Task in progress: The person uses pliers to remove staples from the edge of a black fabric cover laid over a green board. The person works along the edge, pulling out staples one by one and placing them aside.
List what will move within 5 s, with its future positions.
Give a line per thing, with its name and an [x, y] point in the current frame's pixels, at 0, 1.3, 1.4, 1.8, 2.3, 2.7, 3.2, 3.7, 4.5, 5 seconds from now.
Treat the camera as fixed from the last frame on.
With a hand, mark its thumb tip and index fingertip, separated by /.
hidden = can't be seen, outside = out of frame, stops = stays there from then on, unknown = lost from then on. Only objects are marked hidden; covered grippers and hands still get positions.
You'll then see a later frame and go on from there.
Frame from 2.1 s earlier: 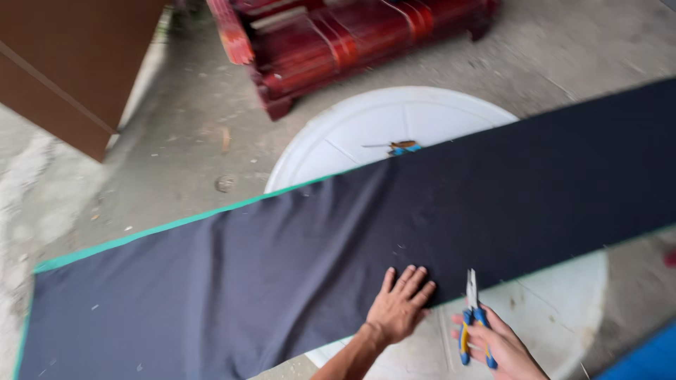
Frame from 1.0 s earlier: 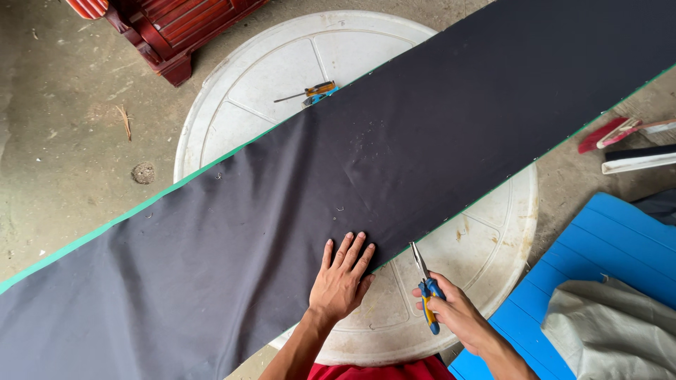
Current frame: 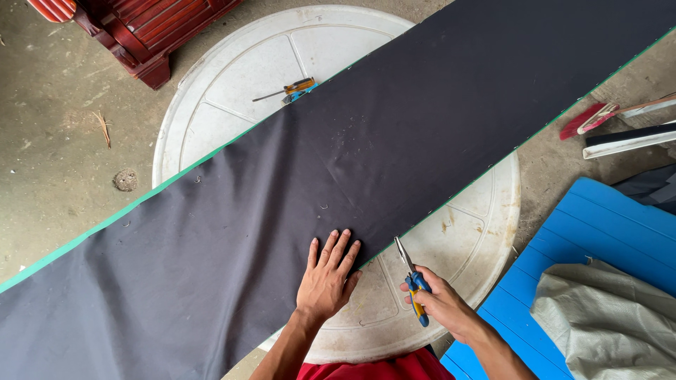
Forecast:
blue and yellow needle-nose pliers: [414, 281] [421, 266] [422, 266] [420, 268] [418, 267] [422, 265] [428, 252] [428, 252] [447, 235] [448, 239]
right hand: [419, 296]/[408, 269] [417, 277]/[406, 258] [419, 278]/[406, 259] [418, 280]/[403, 263] [417, 280]/[403, 261] [413, 270]/[402, 263] [423, 258]/[418, 244] [418, 253]/[408, 250] [442, 233]/[422, 226] [443, 246]/[429, 233]

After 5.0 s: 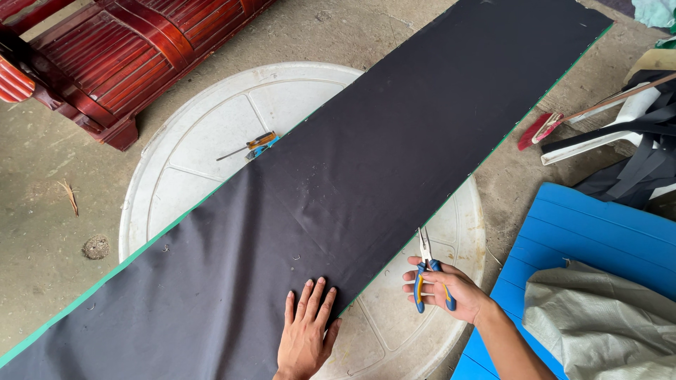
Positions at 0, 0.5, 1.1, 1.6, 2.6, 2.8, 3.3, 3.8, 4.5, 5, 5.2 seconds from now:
blue and yellow needle-nose pliers: [429, 267] [434, 268] [424, 264] [428, 259] [433, 250] [428, 247] [443, 252] [439, 248] [454, 231] [454, 229] [453, 225]
left hand: [338, 320]/[331, 288] [341, 320]/[333, 288] [338, 321]/[330, 289] [335, 319]/[327, 287] [372, 287]/[366, 258] [404, 261]/[400, 232] [394, 256]/[396, 231] [401, 233]/[394, 234] [379, 232]/[375, 241] [415, 230]/[411, 226] [412, 219]/[402, 213]
right hand: [424, 275]/[410, 262] [430, 276]/[417, 265] [425, 256]/[406, 257] [422, 266]/[409, 250] [427, 253]/[413, 247] [420, 256]/[420, 253] [442, 262]/[423, 250] [440, 256]/[422, 251] [450, 238]/[435, 228] [450, 237]/[437, 227] [450, 231]/[436, 230]

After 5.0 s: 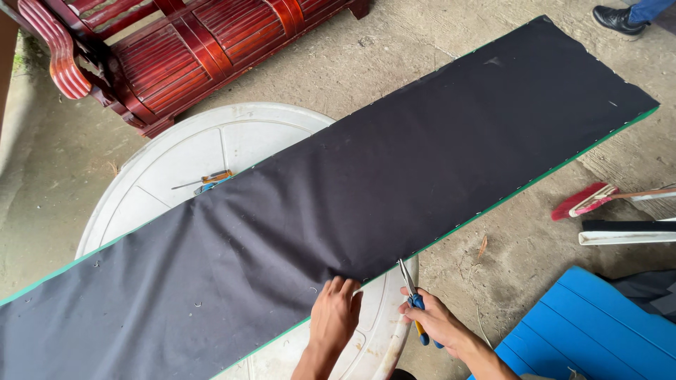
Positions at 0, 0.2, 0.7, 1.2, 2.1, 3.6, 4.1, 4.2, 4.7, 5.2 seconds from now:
blue and yellow needle-nose pliers: [415, 301] [410, 298] [400, 290] [402, 288] [414, 298] [439, 284] [439, 273] [435, 279] [419, 289] [419, 282]
black fabric cover on green board: [230, 266] [229, 269] [230, 243] [234, 245] [229, 267] stops
left hand: [358, 295]/[356, 289] [361, 281]/[354, 272] [359, 275]/[351, 265] [355, 269]/[359, 258] [360, 281]/[355, 276] outside/[287, 366] [381, 275]/[376, 245] stops
right hand: [405, 309]/[399, 293] [402, 304]/[391, 298] [392, 288]/[374, 285] [395, 279]/[372, 280] [419, 285]/[395, 291] [431, 289]/[436, 296] [428, 281]/[438, 292] [423, 285]/[432, 297] [407, 294]/[406, 290] [412, 288]/[418, 283]

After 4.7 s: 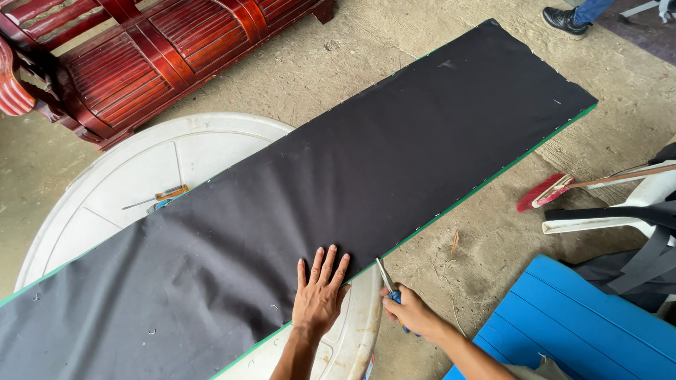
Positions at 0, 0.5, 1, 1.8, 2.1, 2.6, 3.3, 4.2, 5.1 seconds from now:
blue and yellow needle-nose pliers: [392, 292] [391, 285] [414, 278] [416, 277] [399, 278] [406, 280] [407, 283] [398, 282] [427, 275]
left hand: [350, 285]/[346, 254] [351, 286]/[348, 255] [349, 285]/[346, 256] [350, 285]/[346, 254] [351, 285]/[347, 254] [356, 287]/[353, 257] [382, 249]/[377, 245] [378, 253]/[376, 250] [391, 250]/[383, 249]
right hand: [380, 298]/[379, 294] [385, 291]/[390, 285] [407, 288]/[402, 276] [410, 273]/[397, 277] [388, 273]/[380, 273] [393, 277]/[389, 269] [400, 289]/[388, 280] [388, 287]/[380, 284] [422, 285]/[412, 277]

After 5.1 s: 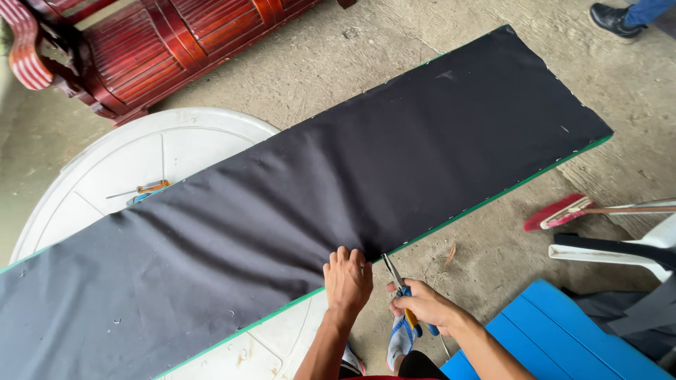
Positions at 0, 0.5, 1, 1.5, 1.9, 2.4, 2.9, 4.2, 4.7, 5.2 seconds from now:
blue and yellow needle-nose pliers: [404, 291] [390, 286] [383, 288] [394, 285] [411, 306] [446, 311] [511, 370] [471, 336] [511, 308] [490, 333]
black fabric cover on green board: [169, 277] [170, 284] [171, 283] [163, 276] [158, 276] [159, 274] [158, 273] [161, 270] [162, 265] [154, 278]
left hand: [369, 262]/[361, 261] [347, 258]/[339, 262] [348, 259]/[339, 261] [349, 260]/[340, 264] [345, 265]/[336, 268] [348, 267]/[338, 270] [346, 271]/[337, 275] [342, 272]/[331, 277] [342, 271]/[331, 274] [346, 268]/[334, 274]
right hand: [396, 302]/[389, 291] [388, 300]/[380, 286] [376, 297]/[367, 290] [388, 295]/[377, 285] [408, 317]/[389, 304] [445, 323]/[440, 302] [500, 377]/[506, 361] [462, 341]/[462, 328] [493, 303]/[493, 298] [478, 339]/[473, 325]

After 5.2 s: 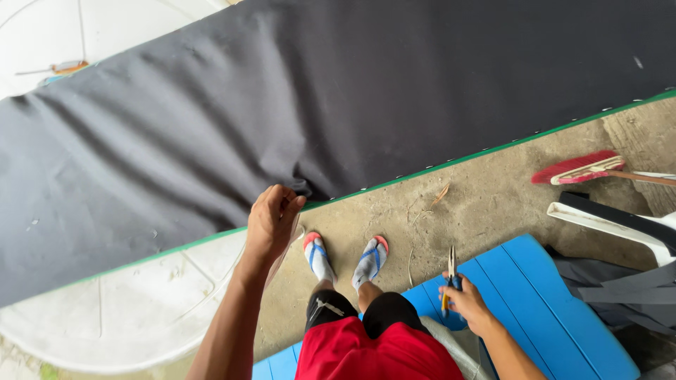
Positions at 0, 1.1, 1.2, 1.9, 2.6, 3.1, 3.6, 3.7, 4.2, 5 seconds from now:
blue and yellow needle-nose pliers: [452, 280] [364, 232] [365, 232] [376, 228] [372, 234] [373, 221] [405, 227] [405, 227] [403, 228] [391, 228]
black fabric cover on green board: [84, 177] [105, 181] [105, 181] [104, 185] [108, 184] [107, 185] [106, 186] stops
left hand: [304, 198]/[291, 202] [319, 268]/[308, 264] [329, 277]/[319, 272] [329, 187]/[327, 165] [331, 189]/[330, 167] [330, 190]/[329, 168] stops
right hand: [438, 284]/[438, 269] [359, 246]/[354, 230] [361, 246]/[356, 229] [371, 242]/[382, 233] [358, 236]/[356, 234] [366, 229]/[357, 216] [403, 246]/[399, 227] [403, 245]/[399, 228] [402, 247]/[398, 226] [384, 239]/[377, 219]

